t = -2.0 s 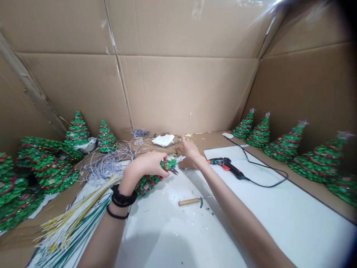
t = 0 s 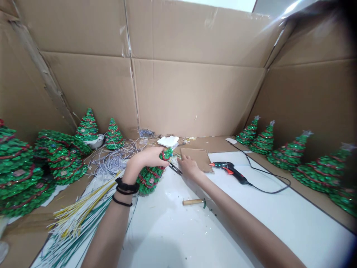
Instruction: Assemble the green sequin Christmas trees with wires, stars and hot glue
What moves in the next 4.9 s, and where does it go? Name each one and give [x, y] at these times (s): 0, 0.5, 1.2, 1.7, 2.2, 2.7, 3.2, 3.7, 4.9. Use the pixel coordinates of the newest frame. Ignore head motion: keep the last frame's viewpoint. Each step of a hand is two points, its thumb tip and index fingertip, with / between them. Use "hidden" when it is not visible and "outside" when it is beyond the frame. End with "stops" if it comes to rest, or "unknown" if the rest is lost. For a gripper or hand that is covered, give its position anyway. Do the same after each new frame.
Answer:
green sequin Christmas tree with star: [153, 174] [154, 171] [156, 170] [160, 170] stops
left hand: [167, 163]/[165, 157] [170, 163]/[166, 159] [173, 163]/[169, 160] [176, 169]/[173, 163] stops
right hand: [183, 165]/[177, 160] [183, 151]/[180, 153] [183, 147]/[182, 150] [182, 143]/[180, 146] [180, 140]/[179, 146] [174, 155]/[175, 158] [180, 149]/[179, 152] [182, 149]/[183, 152] [174, 155]/[179, 160]

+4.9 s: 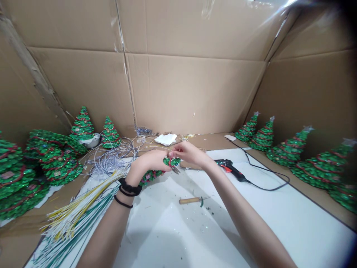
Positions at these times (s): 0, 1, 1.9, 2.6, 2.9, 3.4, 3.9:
thin wooden stick: [172, 153] [171, 153] [178, 142] hidden hidden hidden hidden
right hand: [170, 155]/[175, 159] [173, 158]/[172, 160] [180, 142]/[175, 139] [202, 175]/[196, 172] [195, 178]/[193, 172] [183, 177]/[181, 170] [182, 179]/[181, 171]

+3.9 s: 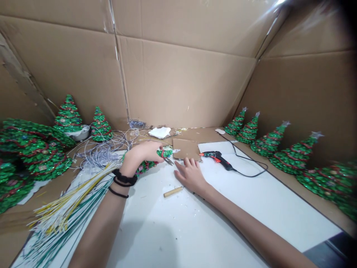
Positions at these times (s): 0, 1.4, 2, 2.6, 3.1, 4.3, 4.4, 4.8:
right hand: [177, 170]/[175, 163] [163, 144]/[166, 146] [169, 146]/[168, 149] [178, 152]/[171, 153] [183, 133]/[178, 134] [170, 150]/[163, 151] stops

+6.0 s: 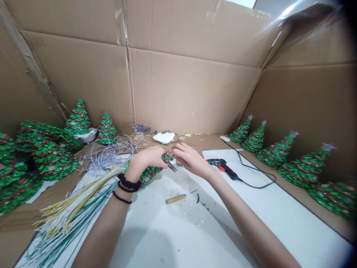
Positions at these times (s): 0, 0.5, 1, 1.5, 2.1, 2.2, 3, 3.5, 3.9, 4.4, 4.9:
green sequin Christmas tree with star: [152, 169] [152, 169] [153, 169] [153, 169] [153, 169] [153, 169] [154, 170] [152, 171] [152, 172] [154, 175] [185, 202]
wooden-handled awl: [179, 197] [179, 197] [179, 197] [179, 197] [179, 197] [179, 197] [179, 197] [179, 197] [179, 197] [183, 194] [263, 176]
left hand: [166, 166]/[164, 163] [165, 165]/[163, 163] [165, 166]/[164, 164] [165, 165]/[164, 163] [166, 165]/[164, 163] [165, 164]/[164, 164] [166, 167]/[163, 165] [167, 167]/[169, 161] [168, 166]/[167, 162] [171, 166]/[166, 162] [207, 189]/[194, 182]
right hand: [175, 156]/[169, 160] [174, 156]/[167, 158] [177, 156]/[170, 161] [174, 155]/[167, 158] [175, 155]/[171, 159] [174, 155]/[170, 157] [172, 157]/[170, 161] [195, 134]/[196, 137] [185, 145]/[184, 150] [184, 196]/[182, 197] [263, 172]/[257, 173]

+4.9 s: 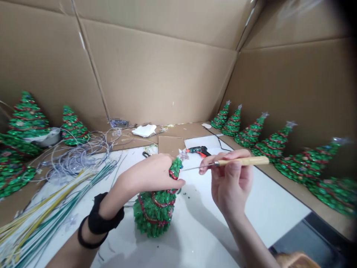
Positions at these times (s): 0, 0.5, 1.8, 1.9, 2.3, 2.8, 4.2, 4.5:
green sequin Christmas tree with star: [159, 199] [166, 197] [165, 205] [165, 204] [164, 203] stops
wooden-handled awl: [231, 162] [229, 162] [197, 140] [196, 138] [198, 137] [204, 136] [204, 139] [204, 140]
left hand: [182, 182]/[169, 176] [189, 180]/[187, 177] [187, 188]/[183, 186] [186, 188]/[182, 185] [185, 185]/[182, 183] [183, 180]/[183, 177] [183, 180]/[185, 176] [184, 181]/[186, 175]
right hand: [230, 158]/[226, 160] [222, 163]/[218, 165] [189, 148]/[190, 154] [189, 144]/[189, 151] [190, 143]/[189, 149] [192, 143]/[191, 148] [191, 147]/[190, 151] [190, 147]/[190, 152]

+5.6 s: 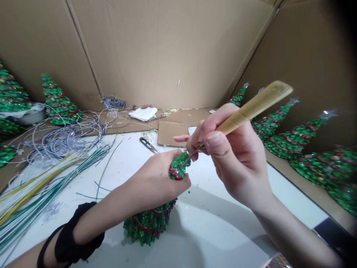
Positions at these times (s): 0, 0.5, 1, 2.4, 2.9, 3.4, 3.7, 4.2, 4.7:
wooden-handled awl: [239, 119] [237, 120] [241, 118] [238, 123] [241, 125] [241, 122] [239, 121] [240, 124] [243, 126]

